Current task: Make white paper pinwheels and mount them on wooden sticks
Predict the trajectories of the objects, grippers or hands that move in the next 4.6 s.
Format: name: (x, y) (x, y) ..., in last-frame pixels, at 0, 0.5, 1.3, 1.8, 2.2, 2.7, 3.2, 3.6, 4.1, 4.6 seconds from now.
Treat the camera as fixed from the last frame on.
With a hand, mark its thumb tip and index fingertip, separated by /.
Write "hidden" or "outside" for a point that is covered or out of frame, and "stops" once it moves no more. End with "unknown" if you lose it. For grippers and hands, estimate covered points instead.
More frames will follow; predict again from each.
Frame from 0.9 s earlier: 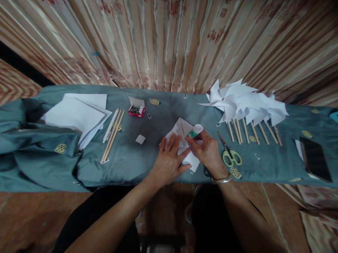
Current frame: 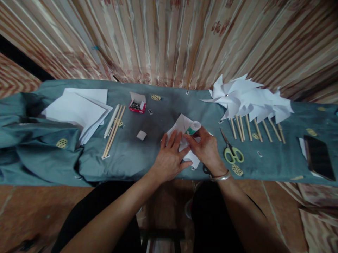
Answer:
green and white glue stick: (192, 129) (192, 131) (194, 134) (197, 134) (198, 132) (198, 130) (195, 131) (194, 131) (217, 128) (218, 128)
right hand: (185, 134)/(190, 135) (185, 136)/(189, 136) (187, 140)/(190, 138) (190, 140)/(192, 138) (191, 139)/(194, 137) (191, 136)/(193, 133) (188, 137)/(191, 135) (187, 138)/(190, 136) (205, 132)/(206, 130) (219, 125)/(209, 127)

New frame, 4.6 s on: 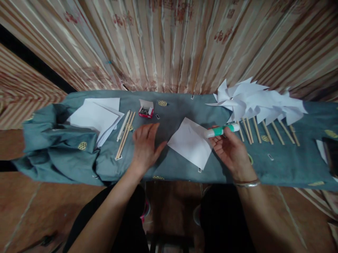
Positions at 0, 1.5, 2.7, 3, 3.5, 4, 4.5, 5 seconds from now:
green and white glue stick: (223, 130) (192, 144) (154, 135) stops
small white glue cap: hidden (176, 150) (142, 143) stops
left hand: (167, 142)/(161, 126) (179, 154)/(179, 146) (149, 141)/(148, 136) (152, 142)/(148, 130) (187, 164)/(190, 153) (193, 162)/(196, 156) (194, 159)/(195, 158) (195, 157)/(197, 157)
right hand: (224, 127)/(215, 130) (193, 146)/(193, 142) (204, 152)/(197, 146) (204, 154)/(196, 149) (204, 153)/(196, 148) (205, 152)/(194, 147) stops

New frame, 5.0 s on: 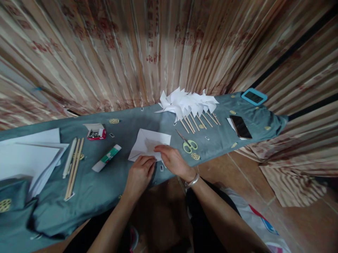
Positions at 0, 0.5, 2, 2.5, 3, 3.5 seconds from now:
left hand: (154, 163)/(156, 161) (153, 166)/(155, 164) (156, 169)/(159, 167) stops
right hand: (163, 154)/(152, 152) (153, 170)/(153, 156) (161, 167)/(157, 164) (161, 166)/(159, 166) stops

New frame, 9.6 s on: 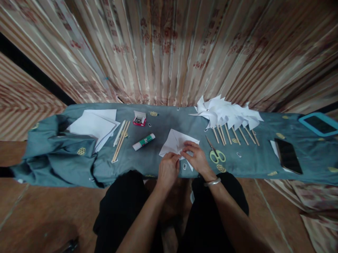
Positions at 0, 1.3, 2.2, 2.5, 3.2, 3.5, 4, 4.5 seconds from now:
left hand: (177, 160)/(182, 157) (177, 159)/(182, 156) (176, 159)/(181, 156) (176, 160)/(180, 156) (176, 160)/(180, 156) (172, 158)/(177, 153) (179, 161)/(183, 156) (183, 167)/(183, 167)
right hand: (181, 152)/(182, 153) (182, 151)/(182, 152) (185, 155)/(178, 149) (184, 156)/(178, 149) (192, 142)/(191, 135) (196, 143)/(193, 143) (195, 153)/(194, 150) (195, 155)/(193, 150)

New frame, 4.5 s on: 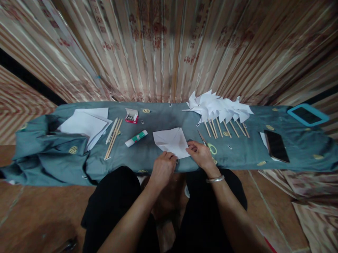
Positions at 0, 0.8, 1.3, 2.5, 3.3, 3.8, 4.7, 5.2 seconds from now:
left hand: (175, 161)/(176, 162) (168, 163)/(172, 163) (170, 163)/(174, 155) (170, 162)/(174, 158) (170, 162)/(175, 158) (170, 162)/(174, 158) (170, 161)/(174, 158) (163, 156)/(168, 154)
right hand: (187, 149)/(186, 145) (180, 155)/(180, 155) (176, 150)/(176, 151) (176, 150)/(176, 150) (177, 154)/(170, 149) (177, 154)/(169, 149) (184, 138)/(181, 130) (187, 139)/(185, 137)

